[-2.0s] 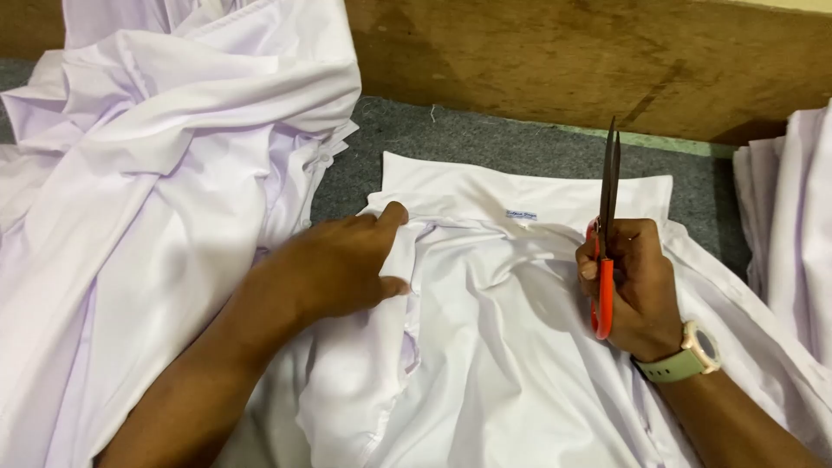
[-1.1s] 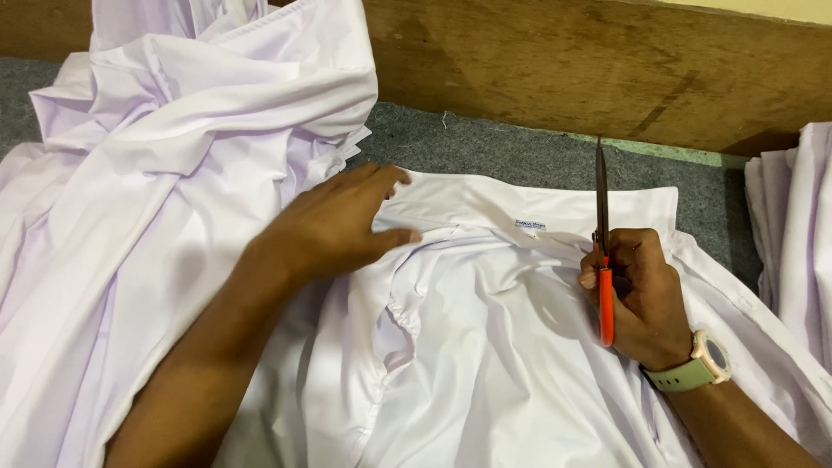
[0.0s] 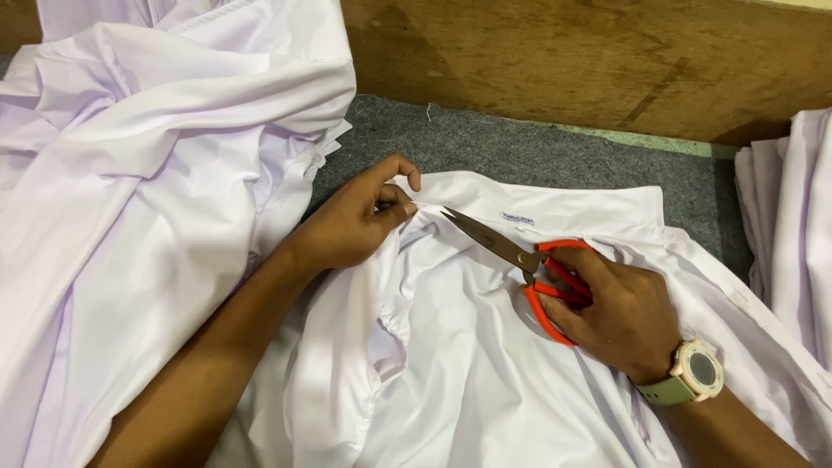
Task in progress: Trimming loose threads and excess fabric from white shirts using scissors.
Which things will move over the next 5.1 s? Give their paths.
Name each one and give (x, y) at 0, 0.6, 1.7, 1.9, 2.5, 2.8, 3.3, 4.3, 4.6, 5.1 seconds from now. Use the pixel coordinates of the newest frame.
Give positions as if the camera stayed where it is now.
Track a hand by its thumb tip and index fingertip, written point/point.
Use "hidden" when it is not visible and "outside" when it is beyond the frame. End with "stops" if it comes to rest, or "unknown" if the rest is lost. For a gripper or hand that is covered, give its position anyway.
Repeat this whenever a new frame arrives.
orange-handled scissors: (529, 263) (530, 260) (587, 235) (585, 236) (559, 242) (592, 250) (571, 291) (580, 280) (576, 282) (571, 277)
white collared shirt: (494, 338) (494, 337) (503, 331) (506, 327) (503, 308) (502, 307) (500, 296) (498, 309) stops
left hand: (413, 206)/(414, 194) (432, 227)/(439, 205) (462, 227)/(492, 200) (485, 233)/(508, 198) (487, 208)/(494, 207) (479, 223)/(504, 204) (496, 208)/(494, 213) (490, 217)/(495, 213) stops
right hand: (543, 294)/(557, 251) (546, 293)/(557, 251) (570, 260)/(590, 239) (564, 260)/(591, 234) (559, 278)/(569, 239) (580, 295)/(604, 249) (582, 330)/(598, 269) (589, 315)/(611, 269) (583, 314)/(606, 268) (581, 309)/(599, 267)

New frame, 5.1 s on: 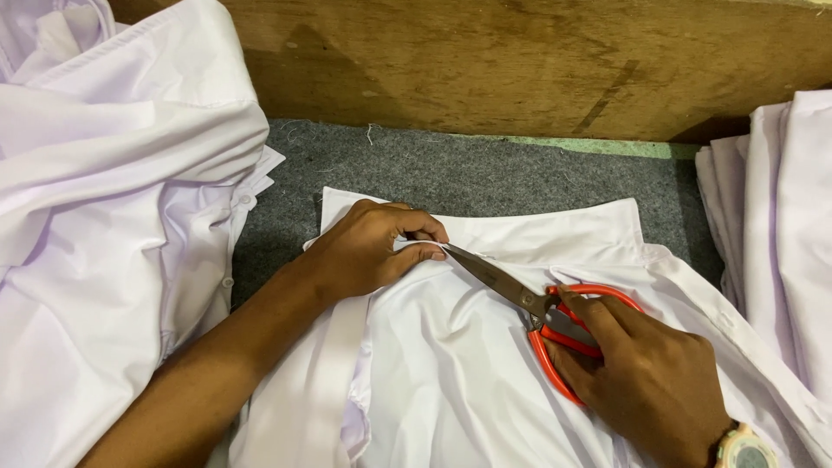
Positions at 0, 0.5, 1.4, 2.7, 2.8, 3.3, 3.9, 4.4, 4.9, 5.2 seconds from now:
orange-handled scissors: (537, 306) (535, 312) (529, 313) (523, 310) (523, 311) (520, 306) (534, 303) (540, 302) (523, 292) (526, 289)
white collared shirt: (462, 358) (463, 361) (463, 363) (462, 362) (463, 362) (461, 363) (461, 371) (460, 389) (462, 374) (461, 374)
left hand: (441, 255)/(445, 244) (437, 249)/(436, 251) (435, 246)/(434, 248) (440, 243)/(442, 249) (441, 243)/(441, 249) (442, 244)/(442, 250) (382, 155)/(382, 164) (345, 226)/(322, 216) (329, 162)/(325, 170) (290, 143)/(308, 145)
right hand: (550, 341)/(565, 293) (548, 347)/(566, 299) (540, 345)/(558, 300) (535, 341)/(549, 300) (535, 339)/(549, 300) (535, 338)/(551, 294) (542, 339)/(558, 282) (543, 328)/(569, 279) (536, 330)/(547, 276) (539, 331)/(548, 272)

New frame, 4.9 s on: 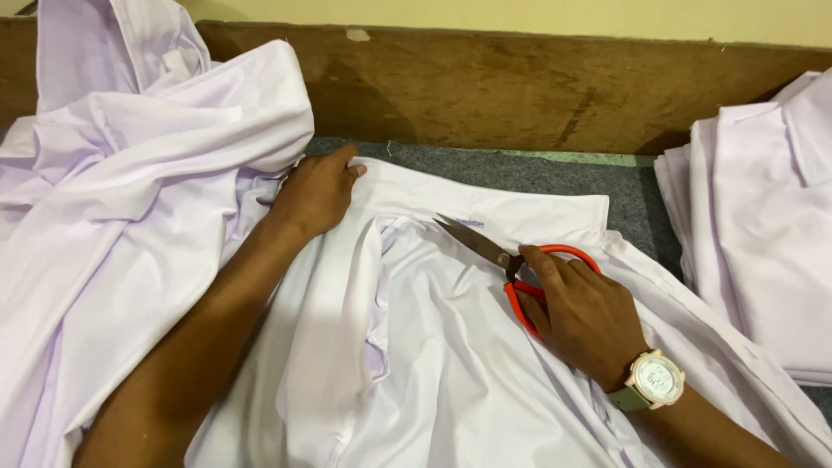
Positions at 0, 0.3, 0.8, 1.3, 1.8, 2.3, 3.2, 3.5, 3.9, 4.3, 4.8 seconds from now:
orange-handled scissors: (510, 263) (512, 262) (506, 269) (506, 279) (532, 424) (758, 429) (614, 278) (599, 285) (606, 298) (595, 307) (602, 316)
white collared shirt: (462, 331) (461, 333) (469, 338) (470, 357) (489, 365) (476, 364) (471, 351) (475, 342) (473, 339) (472, 336) (472, 331)
left hand: (357, 166)/(353, 174) (326, 154)/(340, 156) (365, 176)/(350, 147) (367, 221)/(345, 187) (407, 214)/(407, 163) (507, 250)/(495, 241) (500, 268)/(528, 257) (518, 261)/(521, 265) (518, 237)/(513, 244) (476, 211)/(512, 177) (509, 259)/(513, 259)
right hand: (521, 294)/(528, 248) (524, 295)/(529, 247) (514, 293)/(515, 248) (525, 285)/(514, 259) (527, 452)/(536, 395) outside/(800, 422) (605, 299)/(625, 262) (600, 316)/(612, 278) (604, 325)/(613, 284) (600, 338)/(603, 298) (608, 348)/(608, 303)

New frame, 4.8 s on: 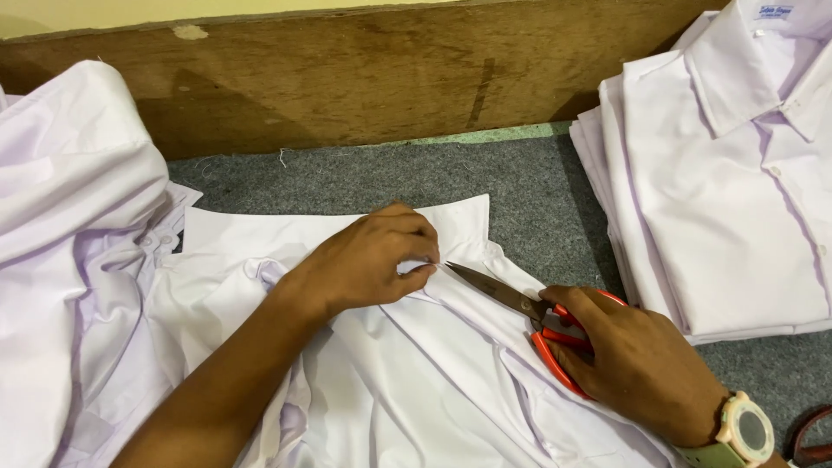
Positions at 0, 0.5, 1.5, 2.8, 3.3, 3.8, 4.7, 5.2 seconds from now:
orange-handled scissors: (537, 311) (529, 309) (518, 302) (514, 304) (514, 298) (553, 261) (568, 252) (574, 253)
white collared shirt: (403, 358) (401, 361) (399, 364) (398, 370) (402, 369) (402, 367) (417, 375) (413, 381)
left hand: (430, 270)/(435, 268) (425, 259)/(428, 265) (433, 259)/(437, 266) (436, 250)/(434, 258) (405, 202)/(412, 207) (395, 223)/(385, 195) (462, 230)/(440, 175) (441, 212)/(445, 209)
right hand: (547, 346)/(542, 296) (542, 344)/(538, 300) (532, 337)/(530, 291) (522, 333)/(518, 293) (526, 329)/(522, 289) (552, 299)/(567, 249) (569, 290)/(585, 240) (578, 288)/(590, 239)

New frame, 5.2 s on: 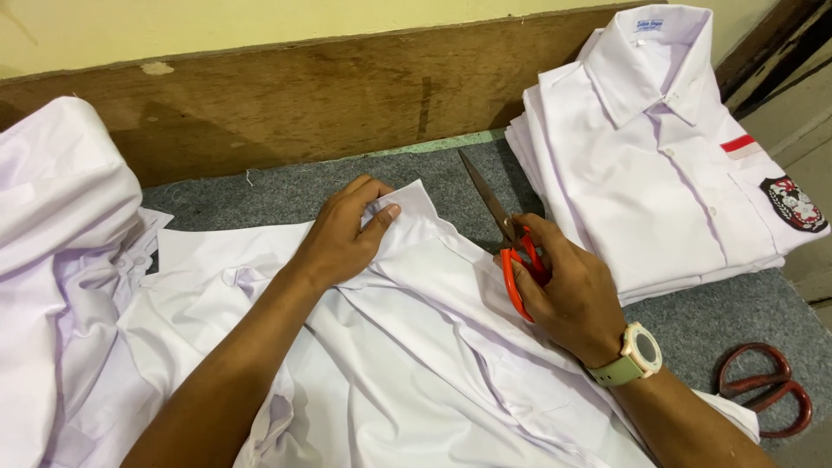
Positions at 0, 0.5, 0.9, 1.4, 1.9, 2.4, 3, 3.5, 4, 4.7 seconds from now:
orange-handled scissors: (511, 231) (535, 225) (537, 226) (630, 300) (627, 308) (597, 317) (550, 369) (611, 341) (561, 299) (739, 348)
white collared shirt: (383, 361) (388, 368) (386, 369) (387, 352) (379, 356) (389, 384) (356, 403) (368, 399) (372, 397) (370, 372)
left hand: (395, 208)/(399, 206) (364, 298)/(397, 289) (359, 284)/(390, 285) (362, 185)/(360, 177) outside/(506, 410) outside (296, 409)/(316, 403) outside/(390, 432) (417, 387)/(407, 388) outside
right hand: (518, 262)/(521, 218) (522, 252)/(549, 203) (523, 255)/(559, 206) (613, 354)/(663, 277) (606, 353)/(656, 299) (608, 362)/(615, 316) (557, 423)/(568, 368) (611, 401)/(638, 334) (543, 337)/(579, 294) (695, 355)/(721, 334)

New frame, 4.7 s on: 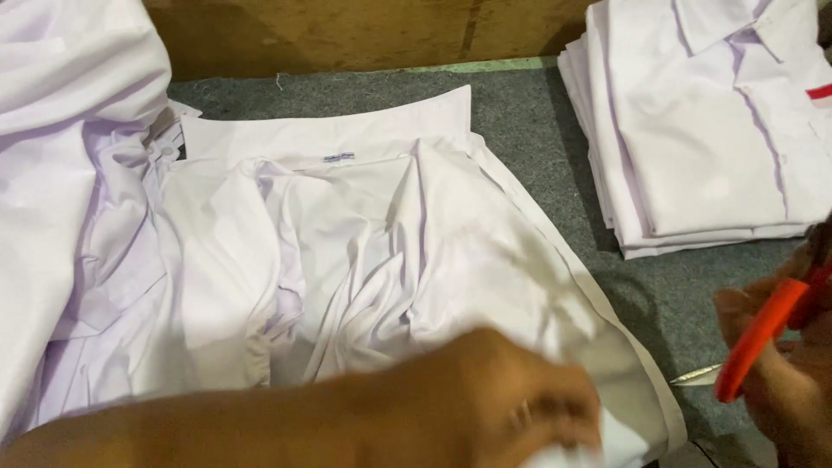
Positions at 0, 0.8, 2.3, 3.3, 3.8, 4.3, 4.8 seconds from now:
orange-handled scissors: (780, 299) (613, 285) (588, 140) (616, 108) (603, 110) (651, 103) (542, 338)
white collared shirt: (383, 286) (382, 295) (386, 288) (377, 270) (372, 271) (373, 281) (380, 285)
left hand: (583, 430)/(588, 436) (296, 172)/(277, 184) (333, 157)/(351, 155) (462, 426)/(442, 433) (306, 466)/(292, 466) (401, 228)/(389, 194) (369, 263)/(357, 187)
right hand: (727, 303)/(762, 284) (599, 329)/(639, 274) (587, 203)/(604, 139) (619, 167)/(640, 107) (607, 169)/(617, 108) (631, 172)/(670, 105) (561, 377)/(553, 322)

